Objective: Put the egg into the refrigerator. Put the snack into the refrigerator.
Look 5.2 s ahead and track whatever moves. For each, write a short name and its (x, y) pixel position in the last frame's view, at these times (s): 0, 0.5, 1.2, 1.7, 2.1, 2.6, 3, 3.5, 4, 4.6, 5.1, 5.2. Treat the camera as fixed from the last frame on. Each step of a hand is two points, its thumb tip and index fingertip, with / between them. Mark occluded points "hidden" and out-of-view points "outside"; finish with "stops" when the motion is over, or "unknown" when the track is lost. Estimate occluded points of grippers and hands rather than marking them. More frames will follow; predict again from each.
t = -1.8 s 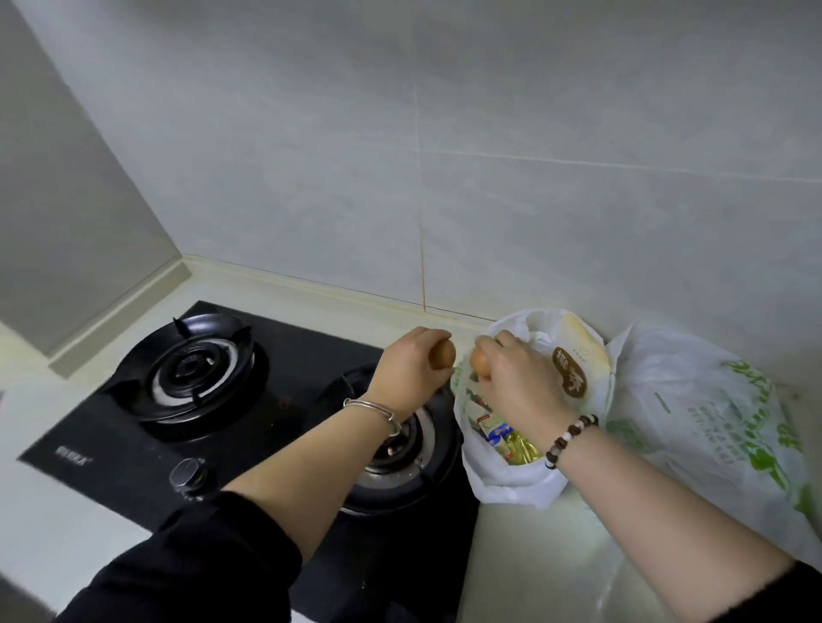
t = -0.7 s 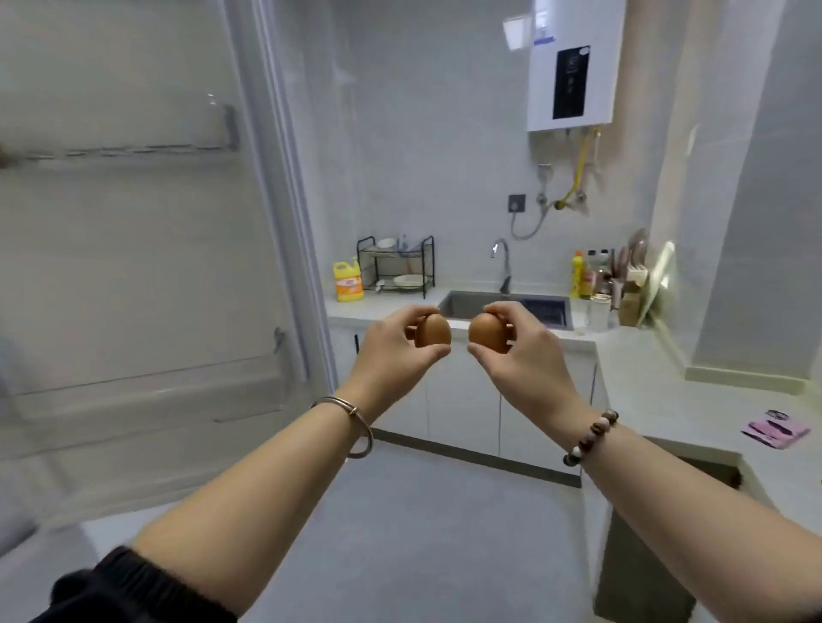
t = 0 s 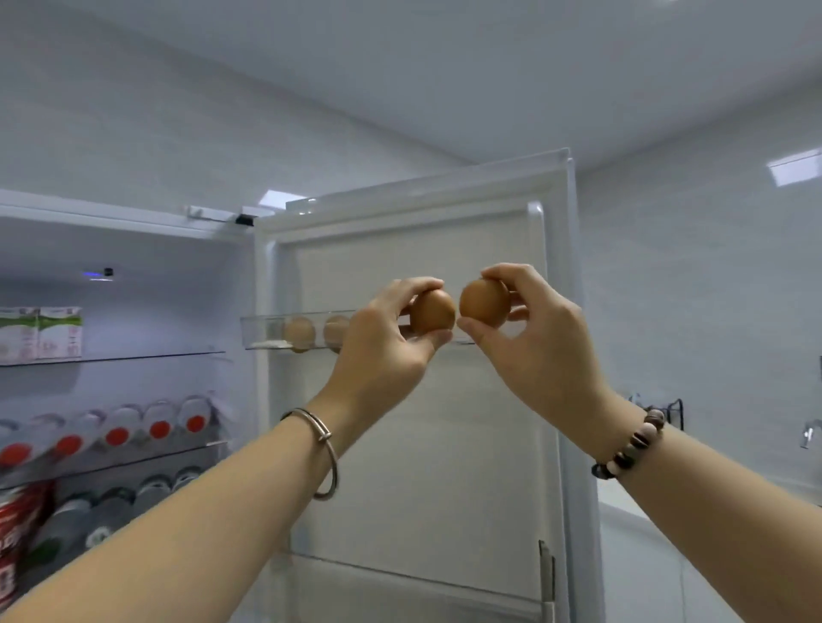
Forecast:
brown egg: (433, 312) (351, 272) (378, 325) (386, 333) (383, 332) (387, 333) (386, 333) (385, 331) hidden hidden hidden hidden
brown egg: (484, 303) (411, 284) (427, 324) (437, 329) (442, 331) (443, 331) (444, 332) (445, 331) (445, 331) (445, 331) hidden hidden
left hand: (453, 332)/(446, 286) (365, 282)/(361, 252) (387, 325)/(391, 315) (396, 335)/(400, 327) (392, 335)/(398, 328) (396, 328)/(401, 322) (397, 325)/(402, 322) (391, 298)/(395, 297) (394, 282)/(395, 249) outside unknown
right hand: (457, 322)/(481, 277) (394, 290)/(409, 276) (406, 323)/(421, 327) (411, 329)/(432, 330) (414, 331)/(435, 335) (423, 323)/(435, 328) (421, 318)/(435, 321) (417, 302)/(433, 309) (439, 268)/(461, 251) outside unknown

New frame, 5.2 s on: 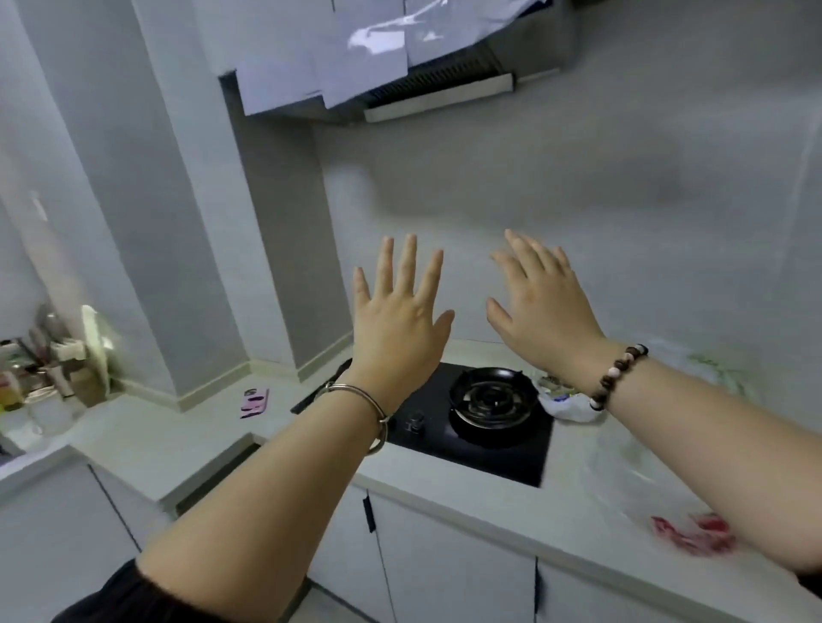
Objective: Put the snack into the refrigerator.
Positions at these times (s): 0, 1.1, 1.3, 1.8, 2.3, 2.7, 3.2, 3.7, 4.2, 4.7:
gold foil snack: hidden (574, 372) (574, 372) (574, 372) (574, 372) (576, 380) (575, 377) (564, 370) (552, 359) (536, 336)
gold foil snack: hidden (574, 390) (574, 390) (574, 390) (574, 390) (571, 392) (572, 396) (571, 397) (574, 384) (565, 345)
left hand: (455, 303)/(439, 239) (537, 350)/(536, 327) (541, 371)/(542, 348) (555, 376)/(564, 363) (565, 378)/(580, 353) (566, 382)/(583, 365) (563, 383)/(576, 367) (561, 379)/(562, 361) (553, 370)/(551, 353) (540, 347)/(533, 336)
right hand: (488, 294)/(495, 248) (594, 359)/(602, 338) (593, 368)/(599, 349) (571, 378)/(574, 360) (580, 398)/(580, 379) (584, 396)/(577, 383) (585, 400)/(579, 390) (582, 401)/(576, 385) (582, 392)/(582, 373) (557, 357)/(575, 337)

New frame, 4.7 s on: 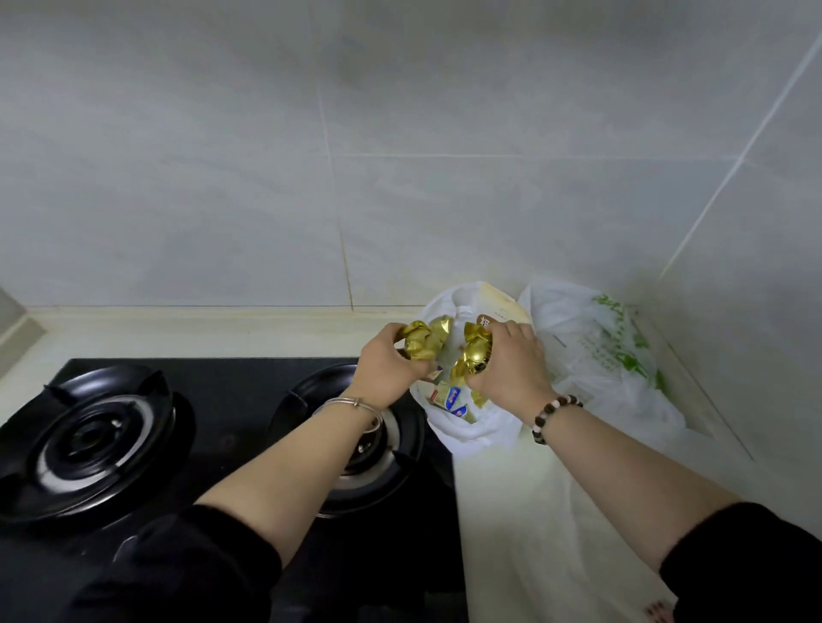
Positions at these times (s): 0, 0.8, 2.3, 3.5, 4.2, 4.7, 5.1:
gold foil snack: (423, 339) (281, 516) hidden hidden hidden hidden hidden
gold foil snack: (474, 349) (347, 472) hidden hidden hidden hidden hidden
left hand: (434, 363)/(416, 334) (321, 519)/(280, 502) unknown
right hand: (461, 370)/(483, 323) (340, 508)/(335, 431) unknown

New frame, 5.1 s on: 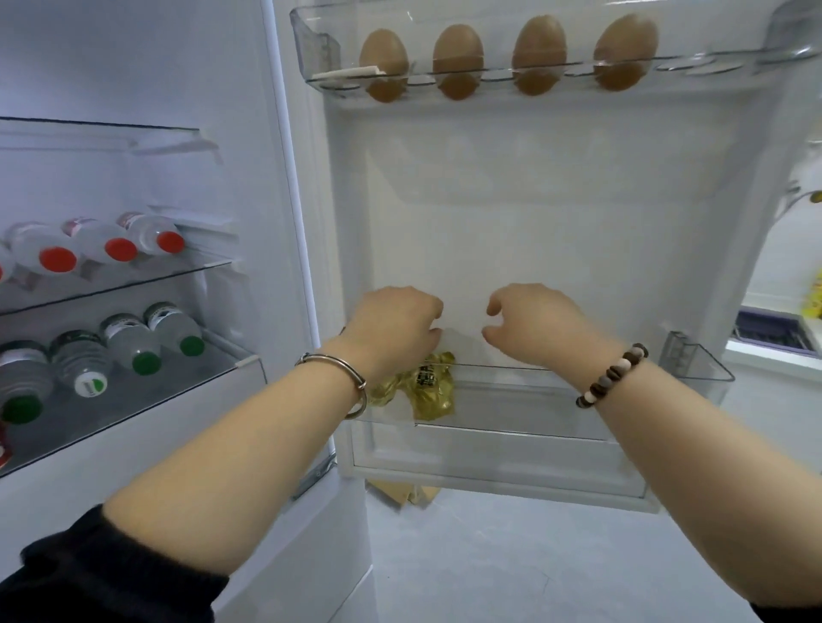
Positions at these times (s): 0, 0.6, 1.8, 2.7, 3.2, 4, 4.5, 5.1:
left hand: (441, 318)/(432, 308) outside unknown
right hand: (484, 321)/(490, 307) outside unknown

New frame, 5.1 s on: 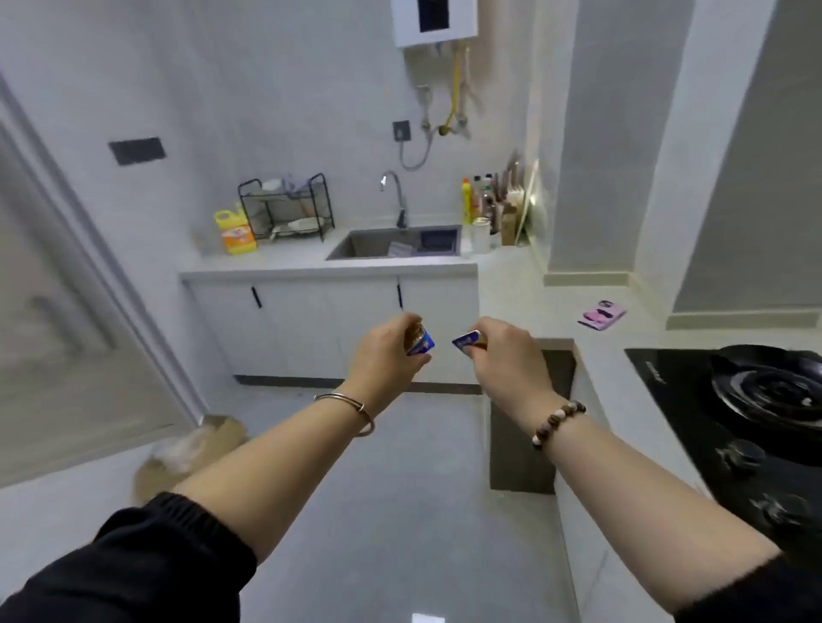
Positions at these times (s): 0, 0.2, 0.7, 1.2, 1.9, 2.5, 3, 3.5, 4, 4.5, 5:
small blue-edged snack packet: (467, 340) (291, 326) (4, 272) (75, 353) (35, 346) (37, 351) (46, 349) stops
small blue-edged snack packet: (419, 340) (218, 344) outside outside outside (10, 374) stops
left hand: (431, 352)/(421, 317) (230, 361)/(216, 321) outside outside (0, 358)/(1, 356) (2, 367)/outside outside (283, 342)/(290, 282) outside outside outside
right hand: (464, 338)/(469, 340) (277, 328)/(279, 330) outside (7, 339)/(13, 330) outside/(16, 345) outside/(6, 354) (1, 307)/(19, 303) (321, 357)/(340, 307) outside outside outside

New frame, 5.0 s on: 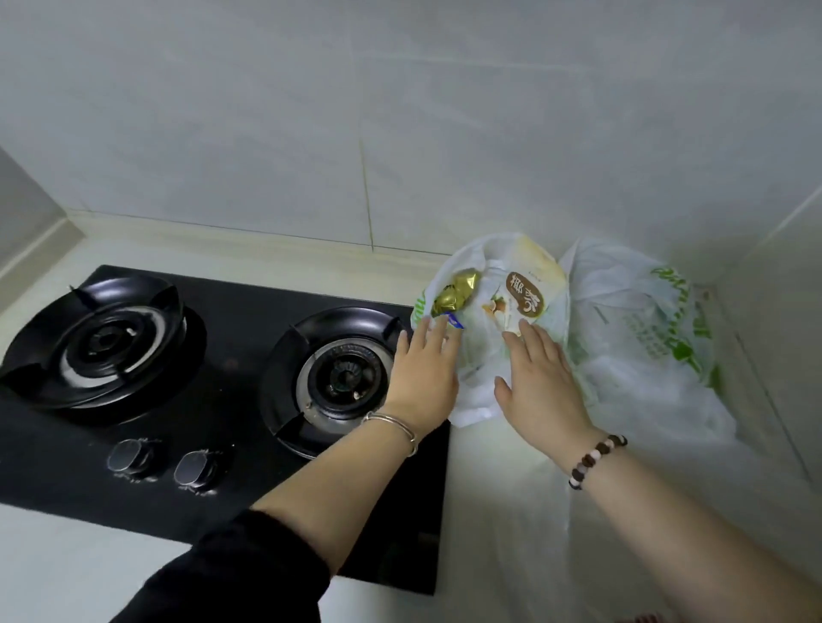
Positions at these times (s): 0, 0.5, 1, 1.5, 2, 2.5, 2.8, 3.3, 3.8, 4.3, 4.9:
small blue-edged snack packet: (450, 322) (450, 322) (456, 322) (399, 314) (404, 344) (384, 358) (272, 444) hidden hidden hidden hidden
small blue-edged snack packet: hidden hidden hidden hidden hidden (437, 326) (319, 403) outside hidden hidden hidden
left hand: (447, 367)/(454, 322) (452, 351)/(434, 338) (456, 324)/(449, 309) (401, 299)/(403, 300) (408, 334)/(409, 331) (389, 362)/(386, 349) (276, 446)/(267, 441) unknown
right hand: (495, 374)/(507, 326) (485, 358)/(488, 319) (491, 345)/(489, 314) (447, 344)/(439, 323) (450, 335)/(438, 323) (429, 336)/(436, 317) (306, 430)/(322, 405) unknown

